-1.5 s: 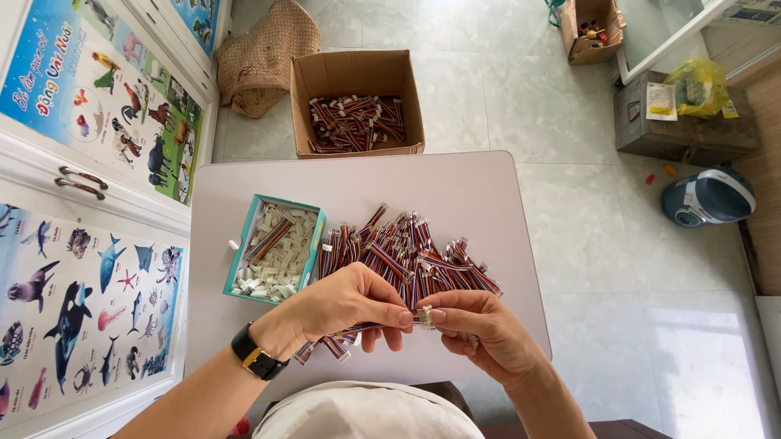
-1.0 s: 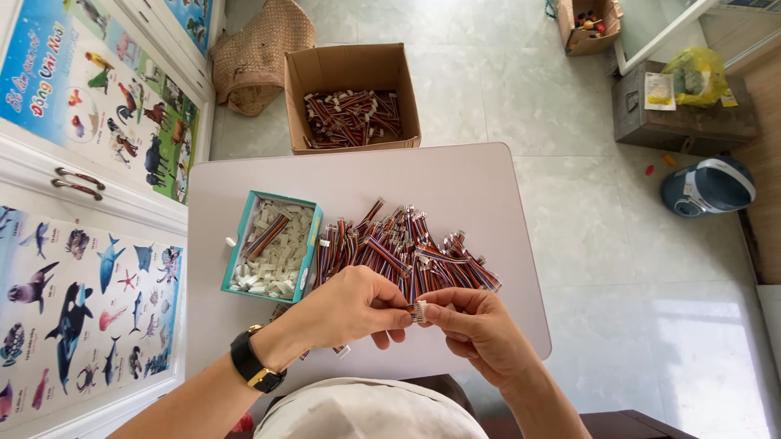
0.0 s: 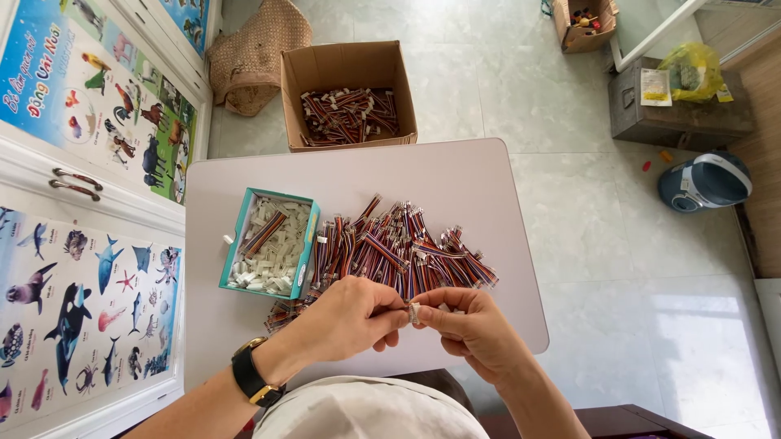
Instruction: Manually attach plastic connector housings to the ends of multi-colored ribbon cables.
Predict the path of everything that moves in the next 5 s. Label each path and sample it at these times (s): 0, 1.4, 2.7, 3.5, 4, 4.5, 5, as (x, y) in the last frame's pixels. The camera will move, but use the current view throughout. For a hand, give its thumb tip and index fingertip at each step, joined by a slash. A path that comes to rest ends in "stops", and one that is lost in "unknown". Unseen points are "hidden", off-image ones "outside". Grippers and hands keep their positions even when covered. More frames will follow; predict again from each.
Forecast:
multi-colored ribbon cable: hidden hidden hidden (412, 243) (402, 255) (408, 318) (400, 309)
white plastic connector housing: (415, 312) (409, 294) (393, 305) hidden hidden hidden hidden
left hand: (405, 322)/(403, 336) (398, 302)/(390, 319) (386, 311)/(382, 307) (403, 260)/(406, 271) (411, 254)/(420, 252) (433, 301)/(440, 310) (423, 285)/(435, 289)
right hand: (422, 311)/(414, 307) (415, 298)/(410, 294) (402, 305)/(396, 303) (448, 249)/(456, 214) (414, 291)/(410, 304) (439, 268)/(436, 291) (431, 267)/(419, 275)

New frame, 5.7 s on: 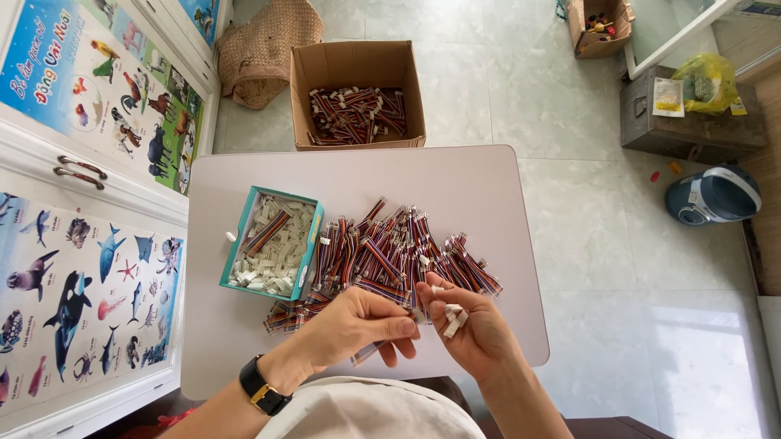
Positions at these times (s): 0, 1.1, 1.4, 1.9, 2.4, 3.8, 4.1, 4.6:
multi-colored ribbon cable: (379, 340) (351, 330) (352, 324) (351, 322) (352, 322) (404, 295) (390, 295) (379, 310)
white plastic connector housing: (437, 290) (414, 314) (417, 313) (419, 310) (420, 312) (417, 303) stops
handful of white connector housings: (454, 320) (455, 338) (459, 337) (459, 336) (459, 338) hidden hidden hidden
left hand: (414, 328)/(417, 342) (403, 329)/(399, 341) (404, 323)/(397, 337) (403, 320)/(398, 333) (405, 318)/(400, 334) (412, 309)/(398, 323) (401, 314)/(394, 328) (404, 292)/(403, 313)
right hand: (442, 296)/(434, 277) (427, 311)/(413, 304) (432, 312)/(416, 302) (432, 308)/(419, 297) (433, 312)/(419, 300) (426, 308)/(421, 296) (410, 311)/(408, 303) (418, 307)/(413, 300)

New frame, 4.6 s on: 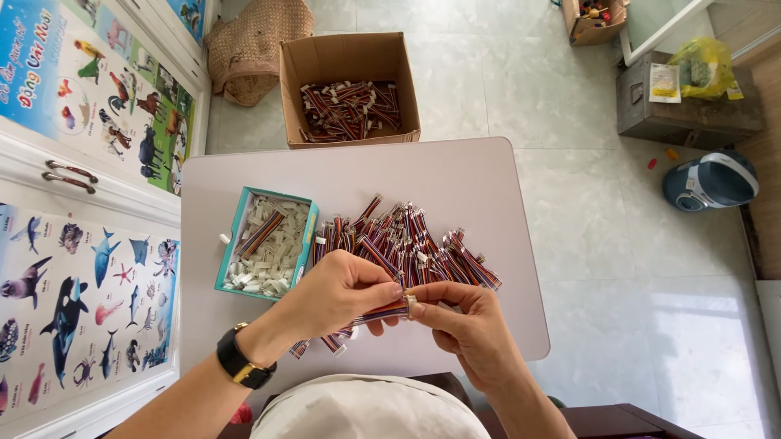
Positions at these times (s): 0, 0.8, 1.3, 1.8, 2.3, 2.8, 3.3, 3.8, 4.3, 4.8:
multi-colored ribbon cable: (376, 313) (376, 306) (390, 300) (338, 310) hidden hidden hidden hidden hidden hidden
multi-colored ribbon cable: (379, 256) (379, 256) (379, 256) (380, 262) (386, 258) (395, 315) (372, 307) (369, 301) (344, 324) (339, 323)
white plastic connector housing: (411, 305) (406, 311) (404, 301) (357, 311) hidden hidden hidden hidden hidden hidden
white plastic connector housing: hidden hidden hidden hidden hidden hidden (408, 289) (422, 277) (410, 303) (410, 307)
left hand: (400, 296)/(400, 317) (393, 322)/(387, 336) (393, 307)/(388, 328) (334, 313)/(328, 310) (392, 259)/(404, 254) (417, 297)/(423, 314) (397, 285)/(411, 290) (392, 279)/(406, 279) (396, 322)/(393, 335) (396, 315)/(394, 329)
right hand: (416, 309)/(410, 301) (410, 318)/(402, 306) (410, 304)/(402, 295) (396, 279)/(403, 282) (402, 288)/(399, 293) (417, 266)/(411, 278) (425, 287)/(411, 264) (439, 266)/(423, 279) (420, 304)/(410, 294) (421, 305)/(412, 295)

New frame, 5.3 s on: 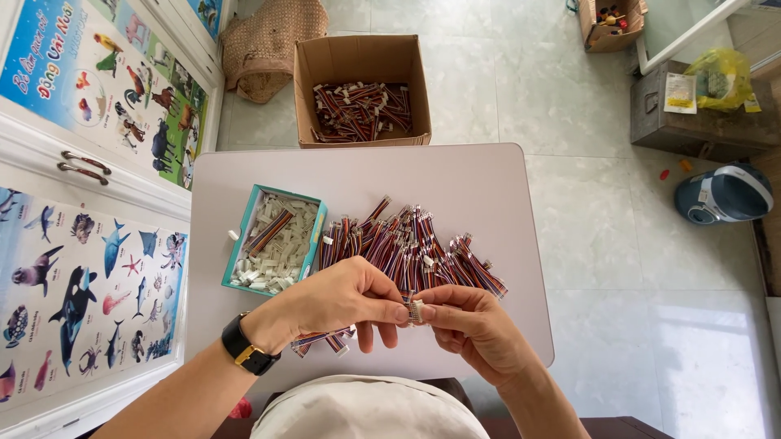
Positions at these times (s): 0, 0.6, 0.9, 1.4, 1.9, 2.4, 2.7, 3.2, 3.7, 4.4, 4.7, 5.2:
multi-colored ribbon cable: (348, 328) (396, 302) (393, 307) (389, 303) (390, 299) (397, 299) (363, 304) hidden hidden hidden hidden hidden
multi-colored ribbon cable: hidden hidden hidden hidden hidden hidden (433, 298) (434, 301) (428, 278) (403, 319) (388, 320) (385, 326)
white plastic connector housing: (416, 311) (416, 305) (417, 306) (412, 308) (414, 301) (410, 301) (383, 305) hidden hidden hidden hidden hidden
handful of white connector housings: hidden hidden hidden (448, 315) (446, 313) (445, 312) hidden hidden hidden hidden (463, 332) (450, 335)
left hand: (406, 319)/(399, 334) (408, 314)/(398, 336) (402, 315)/(404, 335) (399, 314)/(390, 329) (396, 304)/(385, 313) (390, 303)/(386, 325) (373, 310)/(373, 317) (379, 316)/(378, 316) (426, 301)/(439, 289) (426, 301)/(436, 306) (412, 304)/(425, 313) (415, 315)/(423, 319)
right hand: (427, 312)/(418, 302) (419, 308)/(418, 303) (423, 311)/(421, 302) (418, 312)/(415, 306) (420, 308)/(417, 302) (414, 309)/(411, 301) (446, 289)/(433, 297) (444, 319)/(445, 334) (431, 324)/(418, 323) (450, 279)/(433, 286) (444, 299)/(427, 284) (434, 311)/(413, 299)

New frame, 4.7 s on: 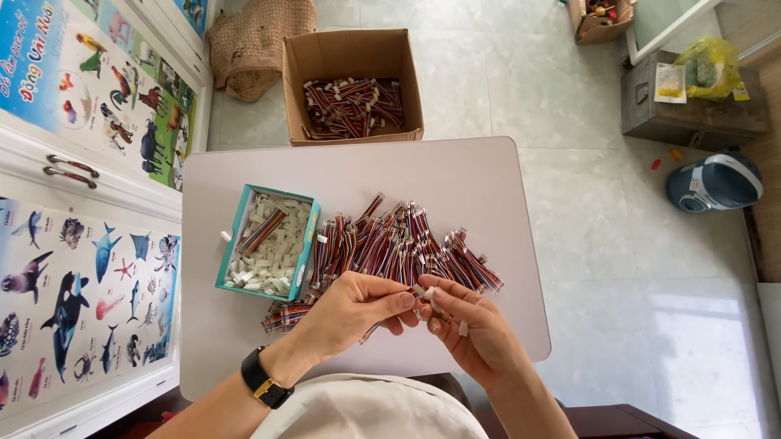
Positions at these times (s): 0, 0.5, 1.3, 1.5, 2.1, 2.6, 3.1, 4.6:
multi-colored ribbon cable: (386, 317) (383, 323) (354, 338) (355, 339) (354, 341) (400, 310) (395, 309) hidden
white plastic connector housing: (430, 294) (420, 300) (424, 324) (424, 325) (423, 330) (419, 315) (413, 313) hidden
handful of white connector housings: (461, 327) (448, 330) (471, 346) (473, 348) hidden hidden hidden hidden
left hand: (410, 300)/(423, 309) (412, 311)/(421, 315) (410, 336)/(408, 344) (410, 339)/(406, 345) (411, 343)/(404, 351) (409, 329)/(404, 345) (400, 324)/(390, 343) (436, 294)/(446, 280)
right hand: (442, 294)/(424, 280) (432, 306)/(410, 295) (439, 326)/(425, 311) (438, 325)/(426, 311) (437, 331)/(425, 317) (424, 322)/(422, 312) (417, 320)/(413, 311) (446, 315)/(439, 313)

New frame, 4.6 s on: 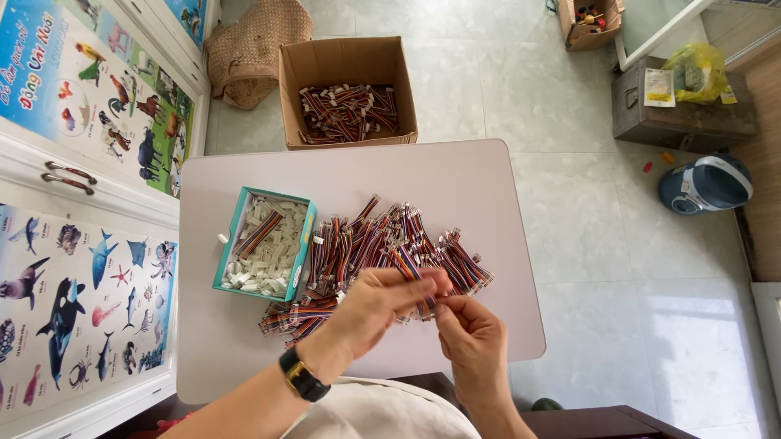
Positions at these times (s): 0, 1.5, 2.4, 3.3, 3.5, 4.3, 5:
multi-colored ribbon cable: (414, 276) (388, 300) (360, 336) (360, 336) (360, 337) (403, 313) (402, 316)
white plastic connector housing: hidden (431, 302) (423, 323) (425, 324) (422, 323) (422, 321) (420, 317)
handful of white connector housings: hidden (456, 330) (462, 346) (462, 347) hidden hidden hidden
left hand: (429, 287)/(439, 274) (403, 303)/(414, 311) (410, 333)/(405, 345) (412, 336)/(406, 345) (412, 337)/(407, 347) (411, 328)/(404, 343) (405, 330)/(395, 348)
right hand: (440, 309)/(433, 308) (436, 305)/(424, 280) (437, 324)/(420, 308) (438, 324)/(421, 308) (436, 324)/(421, 309) (428, 327)/(422, 315) (425, 324)/(421, 313)

